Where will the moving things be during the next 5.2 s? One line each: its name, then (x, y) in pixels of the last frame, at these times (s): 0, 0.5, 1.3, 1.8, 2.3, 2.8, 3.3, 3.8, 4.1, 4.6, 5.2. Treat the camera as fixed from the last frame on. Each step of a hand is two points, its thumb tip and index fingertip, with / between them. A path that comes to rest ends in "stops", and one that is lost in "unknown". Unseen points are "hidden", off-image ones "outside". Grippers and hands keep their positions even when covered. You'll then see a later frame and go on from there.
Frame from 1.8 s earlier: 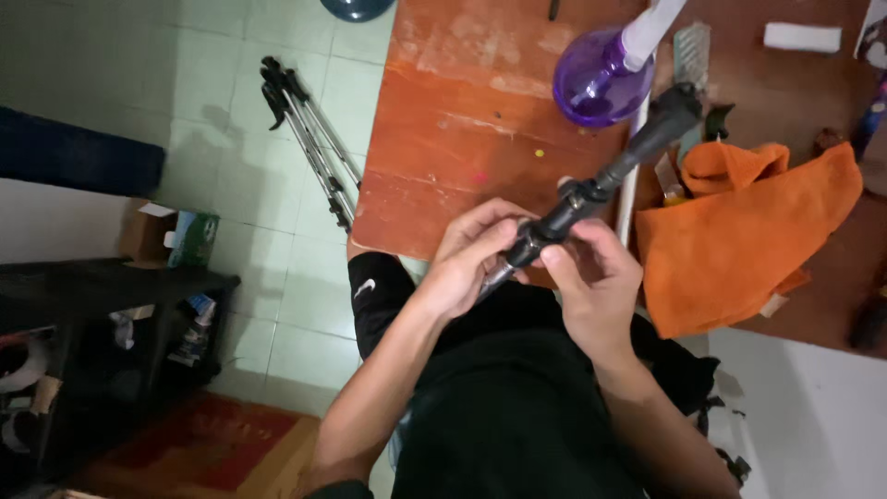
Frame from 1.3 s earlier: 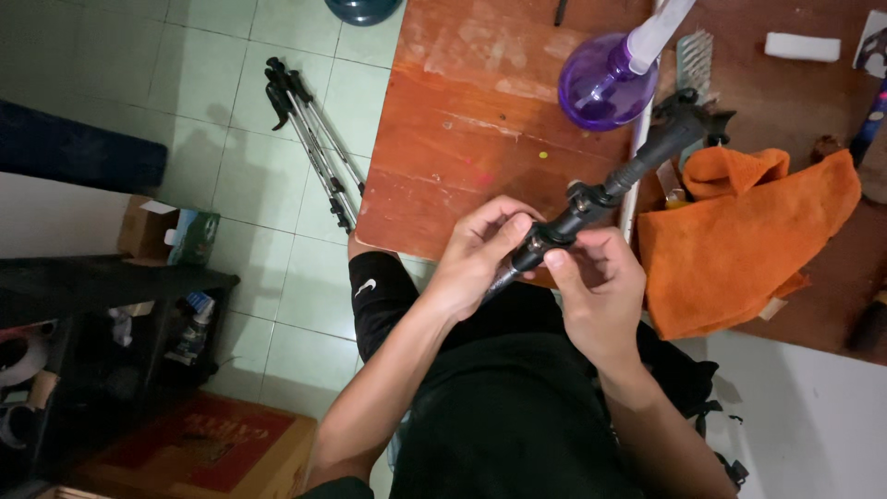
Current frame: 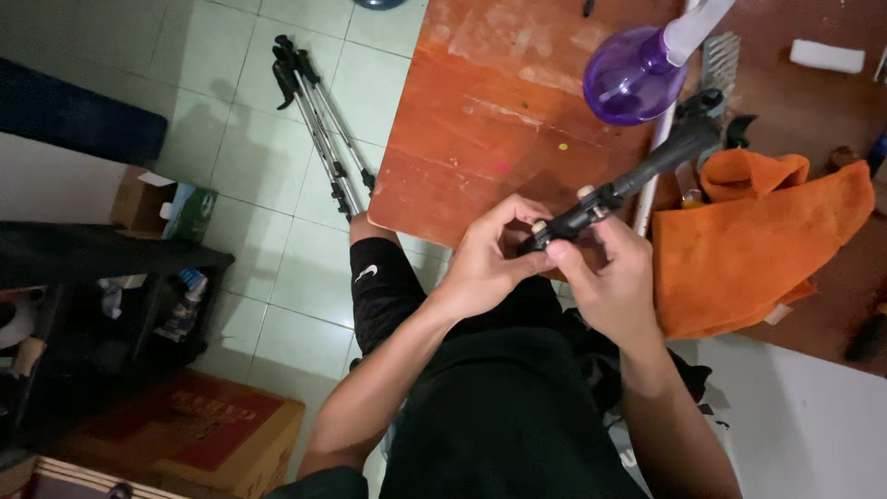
left hand: (556, 258)/(548, 222) (555, 243)/(544, 211) (553, 220)/(548, 152) (485, 106)/(500, 24) (480, 199)/(488, 193) (461, 323)/(432, 247) (424, 325)/(381, 342) (414, 297)/(414, 327) (462, 288)/(472, 294) (486, 275)/(488, 294) (472, 281)/(471, 281)
right hand: (552, 237)/(564, 231) (574, 225)/(589, 229) (486, 270)/(512, 218) (496, 257)/(511, 282) (567, 292)/(562, 287) (561, 310)/(574, 315) (513, 301)/(564, 282) (420, 219)/(401, 144) (468, 183)/(462, 177) (492, 170)/(498, 169) (496, 175)/(478, 146)

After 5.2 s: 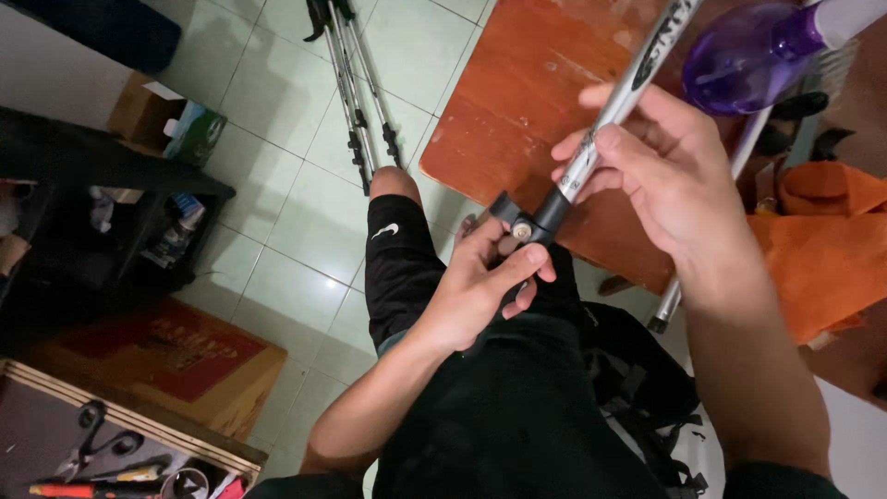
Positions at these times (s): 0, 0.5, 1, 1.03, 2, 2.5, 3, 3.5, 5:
left hand: (541, 248)/(533, 249) (542, 263)/(540, 256) (548, 268)/(538, 259) (547, 270)/(538, 261) (544, 294)/(549, 285) (555, 285)/(535, 283) (555, 289)/(548, 279) (567, 302)/(556, 265) (544, 255)/(547, 191)
right hand: (597, 136)/(580, 100) (603, 135)/(596, 106) (591, 154)/(610, 130) (591, 157)/(612, 133) (630, 204)/(621, 151) (629, 156)/(634, 130) (633, 164)/(632, 137) (643, 188)/(644, 157) (633, 183)/(644, 137)

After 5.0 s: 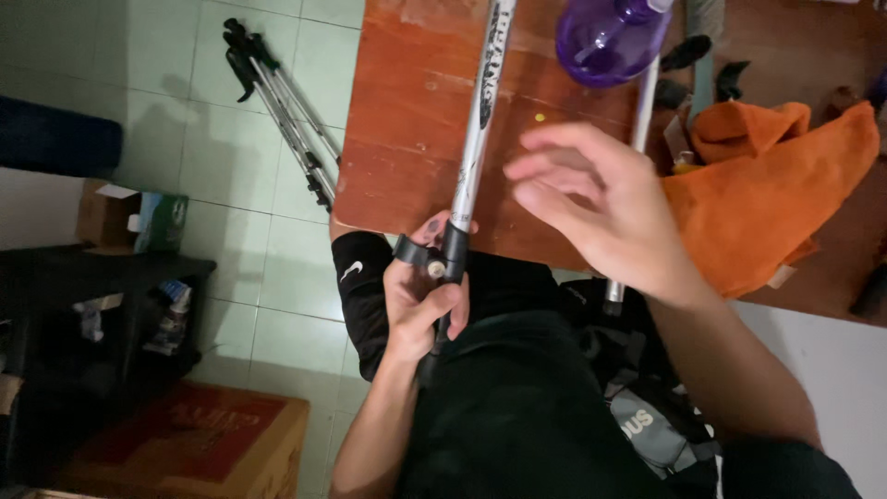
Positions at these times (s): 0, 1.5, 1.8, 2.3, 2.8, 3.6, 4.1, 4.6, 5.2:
blue and black soldering iron: hidden outside outside outside (804, 88) (580, 253) (570, 251) (597, 207) (579, 152)
left hand: (458, 286)/(448, 220) (423, 231)/(448, 197) (422, 230)/(447, 197) (426, 230)/(455, 201) (422, 221)/(443, 184) (431, 241)/(455, 207) (434, 244)/(457, 208) (432, 216)/(458, 180) (433, 150)/(461, 110)
right hand: (520, 193)/(519, 144) (719, 162)/(730, 142) (752, 137)/(769, 117) (886, 20)/outside unknown

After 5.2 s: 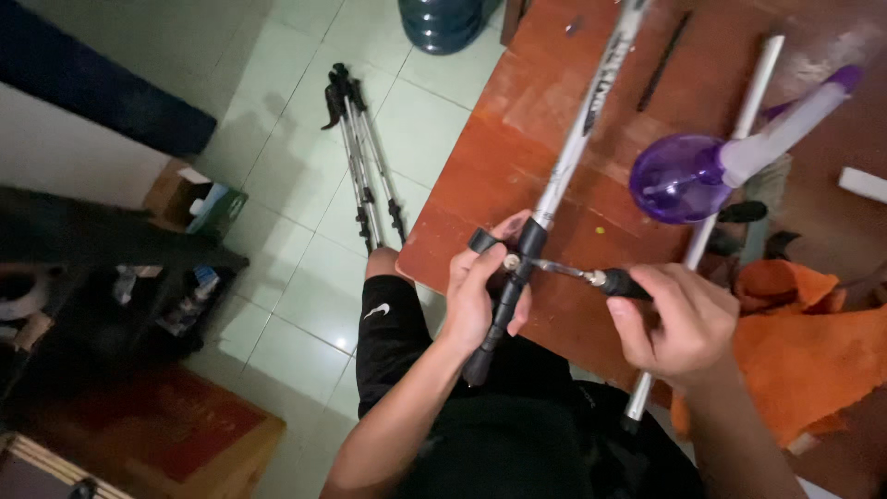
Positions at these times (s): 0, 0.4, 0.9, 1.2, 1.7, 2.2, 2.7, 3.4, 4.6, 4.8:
right hand: (617, 295)/(629, 277) (622, 298)/(620, 282) (628, 295)/(628, 279) (624, 295)/(624, 281) (628, 294)/(628, 283) (633, 300)/(631, 286) stops

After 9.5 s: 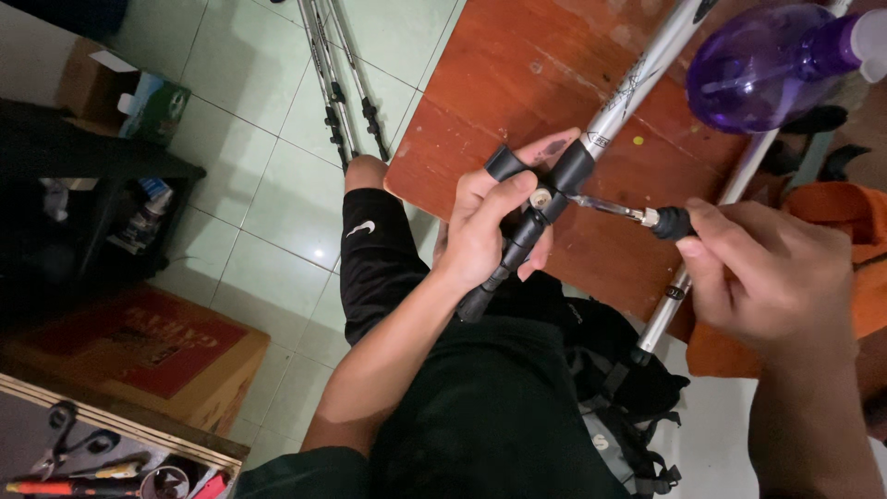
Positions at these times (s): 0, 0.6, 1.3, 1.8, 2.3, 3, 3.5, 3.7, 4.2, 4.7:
blue and black soldering iron: (678, 223) (678, 228) (683, 227) (685, 225) (686, 225) (685, 229) (682, 229) (683, 231) (660, 235) (660, 231)
right hand: (693, 233)/(692, 211) (689, 236)/(691, 218) (698, 236)/(703, 219) (699, 237)/(703, 216) (703, 234)/(705, 218) (701, 239)/(707, 219) (699, 240)/(699, 221) (700, 237)/(701, 224) (672, 248)/(676, 224) (669, 247)/(675, 220)

